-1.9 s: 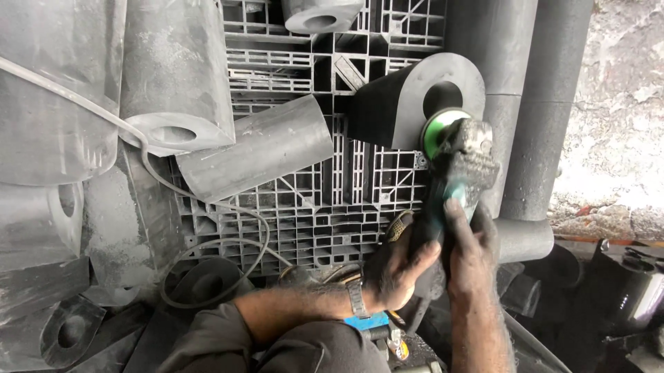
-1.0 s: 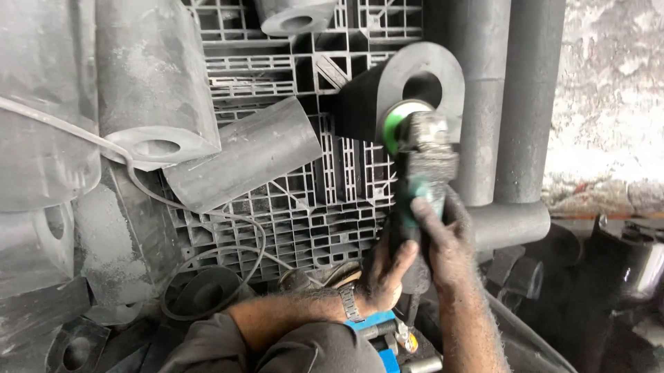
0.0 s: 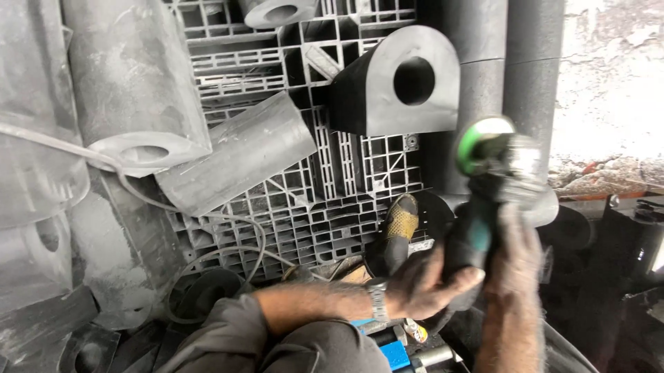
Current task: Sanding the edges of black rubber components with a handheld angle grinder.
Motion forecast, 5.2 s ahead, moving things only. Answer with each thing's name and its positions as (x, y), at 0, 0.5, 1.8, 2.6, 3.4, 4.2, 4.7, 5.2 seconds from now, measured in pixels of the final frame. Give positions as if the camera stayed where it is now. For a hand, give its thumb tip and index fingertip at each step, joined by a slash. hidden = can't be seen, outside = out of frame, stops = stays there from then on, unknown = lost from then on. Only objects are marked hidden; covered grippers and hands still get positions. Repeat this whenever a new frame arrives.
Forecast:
angle grinder with green disc: (485, 203) (474, 197) (411, 171) (419, 160) (421, 165) (439, 185) (449, 181) (455, 185)
left hand: (473, 274)/(470, 237) (462, 246)/(464, 235) (410, 227)/(416, 205) (416, 215)/(425, 210) (415, 226)/(424, 210) (429, 239)/(434, 222) (444, 229)/(443, 220) (444, 231)/(445, 216)
right hand: (514, 209)/(496, 194) (487, 191)/(484, 190) (414, 167)/(447, 165) (420, 149)/(448, 145) (426, 168)/(445, 163) (451, 179)/(453, 179) (466, 172)/(464, 171) (478, 175)/(467, 171)

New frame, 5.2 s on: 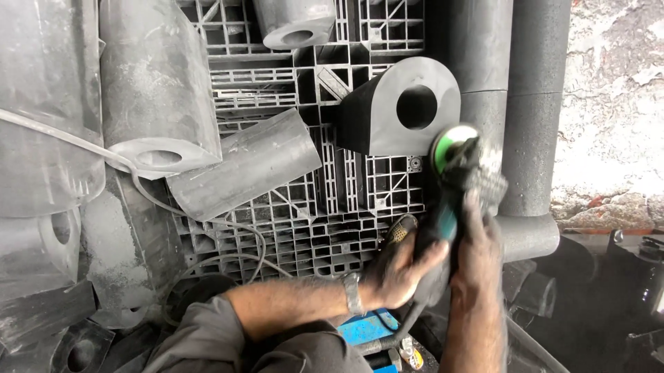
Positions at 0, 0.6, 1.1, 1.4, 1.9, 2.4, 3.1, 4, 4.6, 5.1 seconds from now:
angle grinder with green disc: (456, 201) (455, 153) (457, 147) (455, 137) (466, 123) (454, 124) (455, 127) (431, 195) (600, 159) (600, 139)
left hand: (444, 245)/(446, 231) (439, 207)/(453, 195) (449, 200)/(459, 198) (441, 188)/(448, 191) (457, 176)/(458, 185) (449, 179)/(455, 178) (447, 182)/(454, 181) (412, 247)/(419, 221) (465, 136)/(444, 95) (461, 221)/(431, 227)
right hand: (479, 193)/(470, 189) (473, 140)/(471, 145) (473, 133)/(472, 141) (454, 131)/(477, 138) (470, 107)/(472, 119) (471, 107)/(463, 119) (455, 117)/(468, 125) (436, 193)/(457, 194) (640, 150)/(585, 147) (590, 144)/(571, 135)

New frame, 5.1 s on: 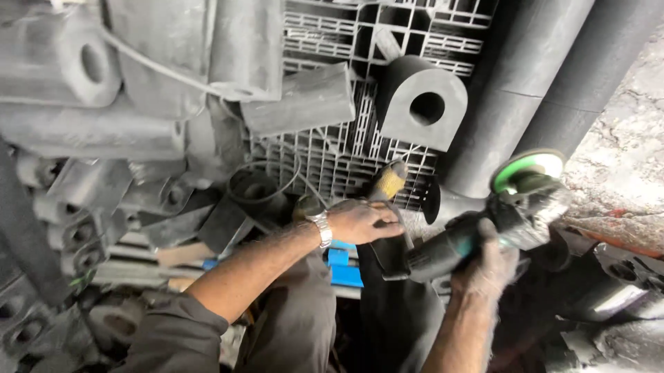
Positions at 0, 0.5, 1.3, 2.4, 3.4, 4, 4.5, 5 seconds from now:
angle grinder with green disc: (498, 221) (481, 204) (419, 174) (405, 184) (440, 154) (454, 141) (460, 138) (451, 150)
left hand: (401, 233)/(395, 226) (440, 245)/(416, 258) (390, 194)/(387, 191) (376, 223)/(378, 198) (415, 176)/(408, 180) (423, 167)/(414, 171) (424, 166)/(415, 171) (419, 180)/(410, 189)
right hand: (481, 223)/(493, 209) (466, 212)/(473, 204) (393, 172)/(407, 172) (381, 187)/(386, 187) (421, 159)/(430, 166) (431, 150)/(436, 153) (437, 145)/(445, 153) (432, 151)/(437, 158)

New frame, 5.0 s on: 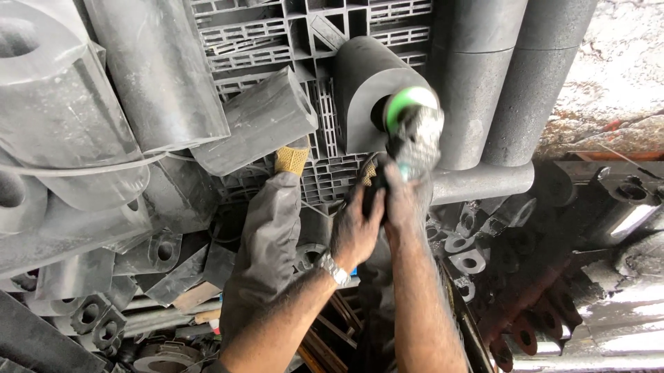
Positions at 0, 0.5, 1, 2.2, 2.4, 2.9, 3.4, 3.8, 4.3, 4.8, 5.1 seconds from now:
angle grinder with green disc: (409, 150) (417, 171) (415, 181) (370, 141) (390, 127) (413, 145) (401, 144) (411, 170) (410, 185) (412, 196) (390, 184)
left hand: (380, 199)/(376, 197) (388, 207)/(383, 206) (391, 209)/(378, 210) (365, 195)/(360, 182) (365, 192)/(353, 180) (380, 194)/(375, 190) (369, 191)/(357, 184) (377, 207)/(368, 205) (381, 220)/(372, 210) (380, 230)/(370, 221) (364, 226)/(356, 216)
right hand: (385, 168)/(396, 159) (394, 175)/(403, 171) (398, 182)/(412, 179) (350, 161)/(372, 142) (359, 152)/(375, 141) (381, 159)/(402, 150) (379, 156)/(393, 152) (385, 172)/(397, 167) (387, 187)/(402, 179) (388, 200)/(396, 196) (365, 196)/(380, 186)

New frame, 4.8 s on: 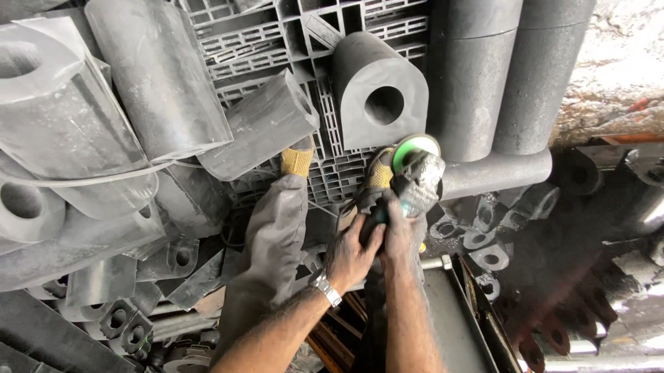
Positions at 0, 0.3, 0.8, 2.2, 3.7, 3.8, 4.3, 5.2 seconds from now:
angle grinder with green disc: (413, 189) (390, 177) (387, 187) (467, 237) (464, 228) (470, 234) (459, 228) (491, 233)
D-shaped black rubber block with hole: (379, 89) (379, 89) (379, 89) (379, 89) (379, 89) (379, 89) (396, 80) (361, 148)
left hand: (381, 225)/(372, 216) (366, 222)/(359, 213) (371, 232)/(365, 217) (380, 210)/(385, 175) (418, 181)/(431, 138) (394, 183)/(419, 158) (403, 142)/(394, 107) (342, 188)/(352, 183)
right hand: (386, 194)/(398, 189) (363, 191)/(380, 180) (366, 203)/(380, 188) (452, 237)/(455, 233) (457, 228)/(458, 223) (461, 231)/(459, 225) (447, 232)/(450, 224) (480, 232)/(487, 214)

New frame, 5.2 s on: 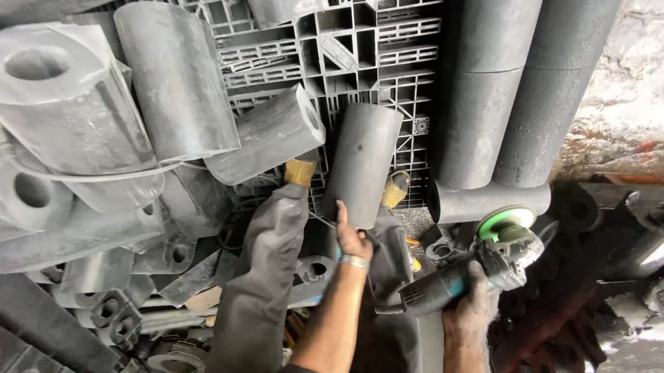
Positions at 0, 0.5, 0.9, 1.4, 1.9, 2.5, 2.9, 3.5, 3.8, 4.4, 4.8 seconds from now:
angle grinder with green disc: (482, 265) (482, 271) (475, 265) (461, 257) (445, 254) (445, 258) (440, 255) (435, 259) (436, 254) (415, 206) (394, 205)
D-shaped black rubber block with hole: (363, 166) (364, 167) (367, 140) (350, 105) (349, 118) (369, 140) (380, 140) (380, 125) (393, 92) stops
left hand: (341, 203)/(352, 199) (374, 201)/(351, 201) (385, 153)/(367, 136) (368, 124)/(358, 114) (349, 172)/(359, 171) (359, 137)/(370, 143) (374, 152)/(354, 135) (378, 103)/(397, 91) (392, 60)/(400, 55) (370, 223)/(374, 219) (371, 242)/(369, 222)
right hand: (471, 263)/(480, 246) (468, 266)/(475, 252) (467, 266)/(468, 254) (451, 258)/(450, 249) (433, 260)/(439, 247) (425, 263)/(434, 256) (421, 261)/(428, 250) (418, 265)/(425, 260) (416, 258)/(425, 245) (388, 219)/(408, 212) (371, 224)/(383, 211)

